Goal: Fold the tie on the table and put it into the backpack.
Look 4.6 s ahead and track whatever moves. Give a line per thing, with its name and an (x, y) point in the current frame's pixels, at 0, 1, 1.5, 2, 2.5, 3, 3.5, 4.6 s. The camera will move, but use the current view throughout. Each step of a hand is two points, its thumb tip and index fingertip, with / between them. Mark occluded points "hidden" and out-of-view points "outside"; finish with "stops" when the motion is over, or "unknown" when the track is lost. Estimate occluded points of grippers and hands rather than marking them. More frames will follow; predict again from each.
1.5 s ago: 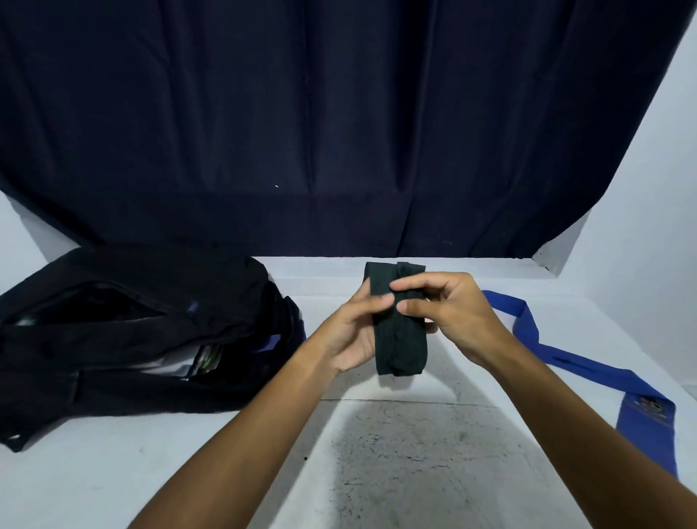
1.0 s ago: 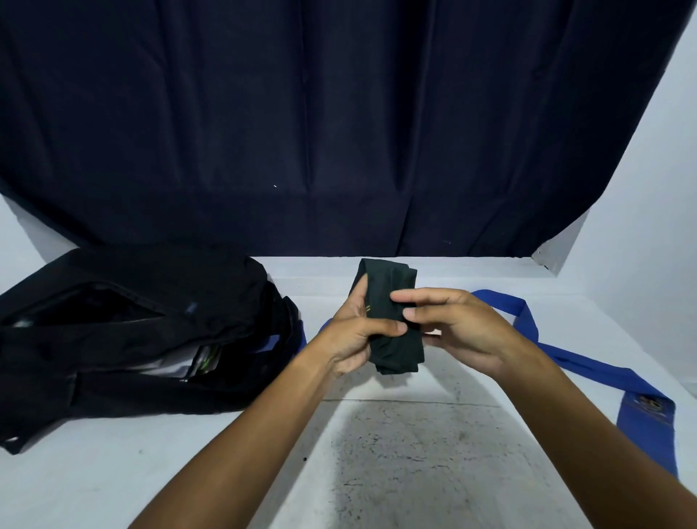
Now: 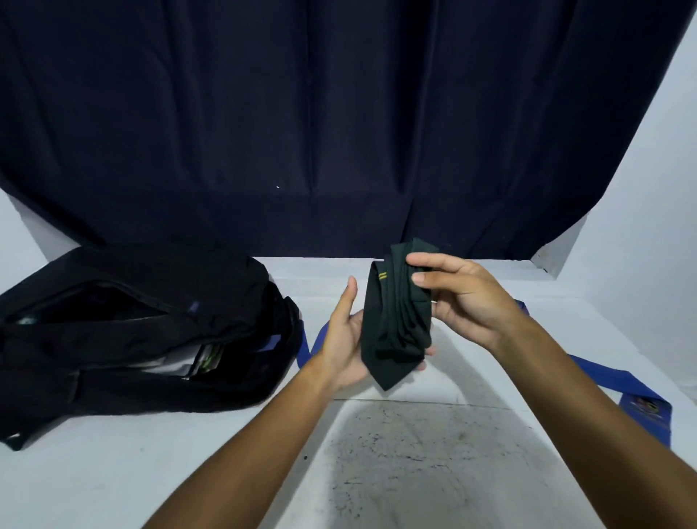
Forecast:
dark green necktie: (397, 314) (384, 330) (347, 350) (172, 358) (64, 339) (125, 280) (136, 284) (117, 297)
black backpack: (142, 332) (142, 332) (142, 332) (142, 332) (149, 342) (148, 326) (166, 328) (155, 332)
left hand: (361, 276)/(417, 300) (400, 348)/(396, 311) (366, 370)/(357, 318) (131, 358)/(158, 338) (125, 265)/(127, 266) (99, 214)/(96, 222) (110, 217)/(107, 226) (285, 303)/(298, 287)
right hand: (413, 284)/(404, 262) (410, 333)/(394, 319) (346, 351)/(336, 327) (166, 365)/(158, 320) (33, 348)/(67, 303) (104, 272)/(142, 249) (119, 280)/(144, 257) (301, 336)/(294, 326)

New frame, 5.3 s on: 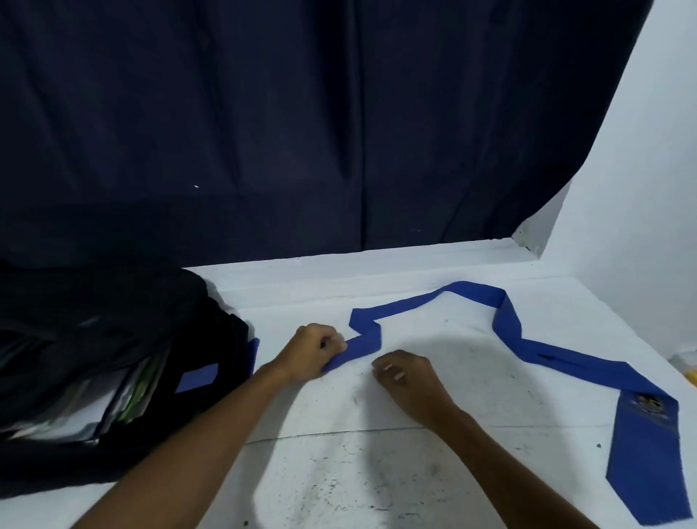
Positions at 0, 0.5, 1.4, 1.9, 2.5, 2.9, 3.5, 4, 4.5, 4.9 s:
blue necktie with crest: (503, 311) (475, 299) (409, 355) (372, 336) (366, 336) (354, 340) (358, 338) (365, 331) (361, 360) (373, 341)
left hand: (341, 348)/(331, 360) (327, 266)/(327, 275) (316, 261)/(334, 304) (324, 283)/(356, 308) (341, 317)/(377, 332) (348, 328)/(362, 335) (353, 342)/(359, 349) (293, 332)/(346, 358) (299, 309)/(334, 324) (305, 390)/(325, 415)
right hand: (375, 368)/(372, 364) (324, 354)/(318, 358) (345, 382)/(331, 398) (351, 316)/(330, 292) (366, 269)/(355, 264) (370, 276)/(363, 277) (359, 279)/(355, 279) (340, 302)/(336, 299) (334, 375)/(324, 375) (360, 290)/(355, 288)

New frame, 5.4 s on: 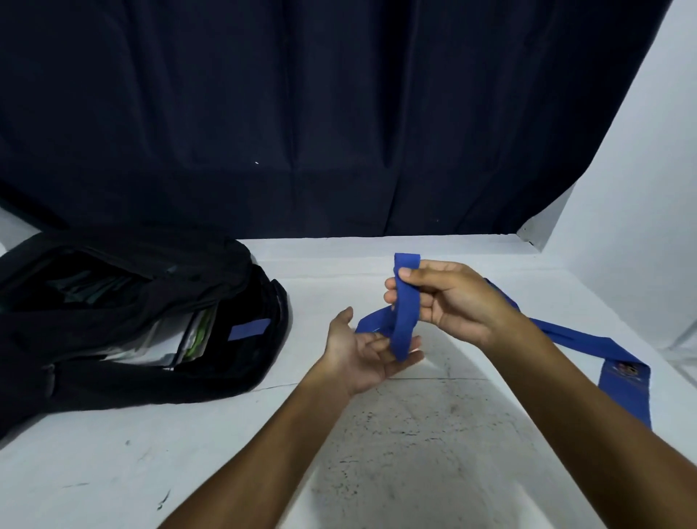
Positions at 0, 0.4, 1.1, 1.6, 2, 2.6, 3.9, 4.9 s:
blue necktie with crest: (405, 310) (423, 300) (403, 275) (404, 265) (387, 307) (389, 314) (420, 247) (402, 304)
left hand: (356, 309)/(403, 331) (366, 311)/(389, 341) (350, 294)/(357, 335) (355, 251)/(403, 283) (350, 236)/(374, 262) (398, 314)/(404, 282) (374, 255)/(416, 286) (410, 304)/(416, 281)
right hand: (399, 273)/(390, 274) (432, 236)/(424, 234) (445, 167)/(441, 167) (399, 200)/(391, 203) (388, 308)/(377, 309) (377, 279)/(386, 282) (428, 210)/(415, 180) (401, 286)/(392, 258)

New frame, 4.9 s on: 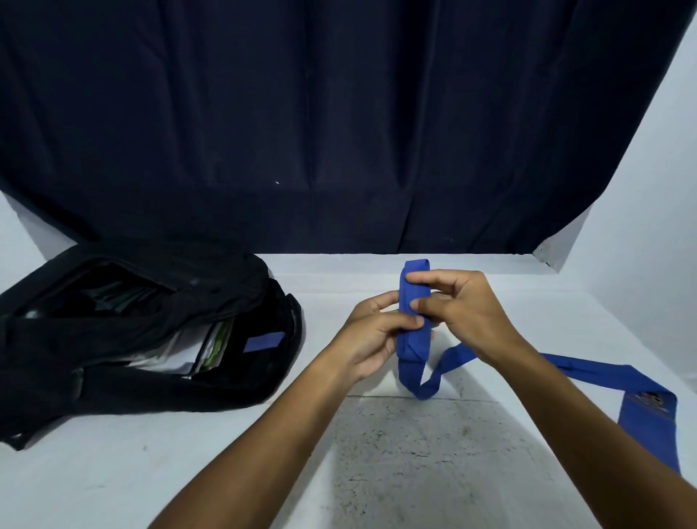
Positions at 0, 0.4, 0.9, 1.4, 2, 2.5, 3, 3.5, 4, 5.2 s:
blue necktie with crest: (414, 322) (408, 318) (417, 318) (425, 293) (393, 357) (399, 333) (394, 333) (401, 323) (445, 218) (390, 302)
left hand: (421, 322)/(428, 300) (419, 322)/(421, 291) (426, 328)/(407, 258) (387, 306)/(406, 337) (355, 271)/(383, 285) (382, 307)/(385, 278) (401, 340)/(383, 270) (384, 286)/(389, 278) (357, 243)/(397, 281) (379, 277)/(393, 273)
right hand: (414, 304)/(405, 276) (416, 302)/(407, 287) (420, 294)/(407, 277) (431, 267)/(425, 245) (391, 368)/(375, 350) (397, 320)/(390, 301) (389, 322)/(380, 303) (403, 306)/(395, 292) (458, 181)/(450, 160) (396, 275)/(384, 257)

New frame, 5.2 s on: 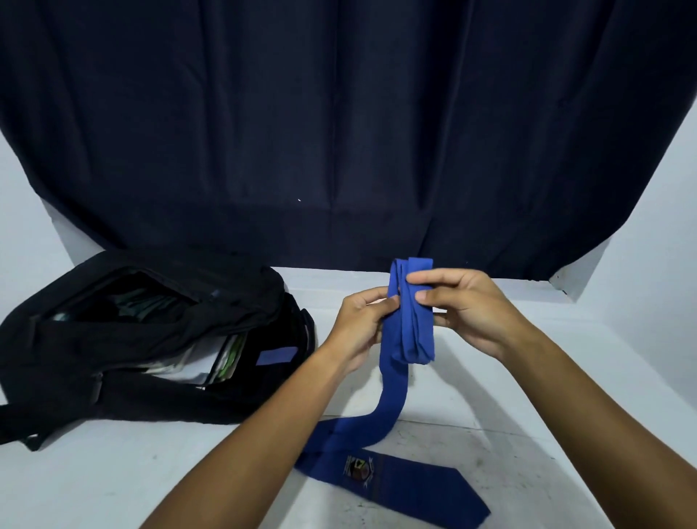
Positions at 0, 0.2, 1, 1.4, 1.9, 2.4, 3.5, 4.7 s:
blue necktie with crest: (408, 325) (409, 323) (406, 332) (419, 300) (395, 393) (406, 377) (413, 363) (406, 367)
left hand: (398, 299)/(412, 296) (394, 291)/(412, 300) (417, 333)/(421, 317) (380, 313)/(394, 338) (368, 276)/(392, 294) (409, 332)/(429, 326) (362, 302)/(403, 325) (418, 380)/(422, 323)
right hand: (416, 299)/(405, 280) (415, 292)/(407, 273) (408, 305)/(398, 288) (427, 269)/(419, 252) (400, 411)/(381, 399) (405, 355)/(392, 331) (416, 337)/(408, 314) (401, 345)/(391, 322)

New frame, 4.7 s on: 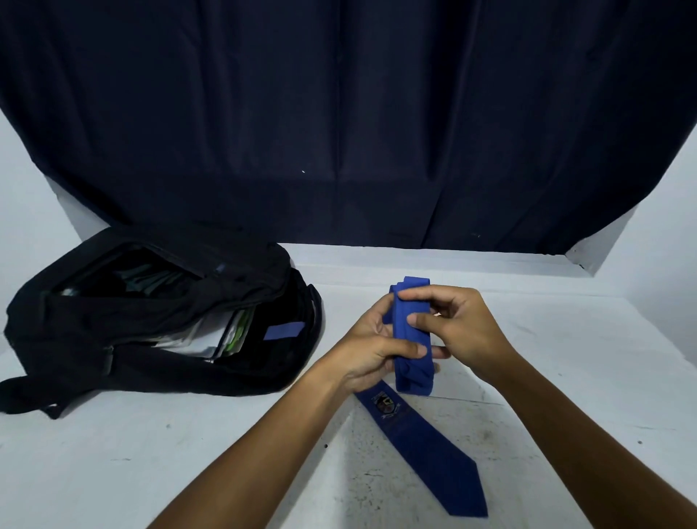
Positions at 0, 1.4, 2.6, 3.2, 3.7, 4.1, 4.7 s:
blue necktie with crest: (413, 341) (415, 298) (412, 313) (412, 316) (417, 306) (412, 297) (401, 313)
left hand: (426, 354)/(430, 297) (375, 246)/(407, 259) (418, 317)/(423, 290) (419, 321)/(423, 290) (408, 300)/(404, 309) (374, 287)/(421, 312) (361, 244)/(393, 254)
right hand: (408, 319)/(397, 295) (423, 286)/(405, 245) (417, 291)/(407, 260) (420, 292)/(411, 269) (425, 271)/(428, 244) (413, 284)/(417, 241) (412, 326)/(403, 285)

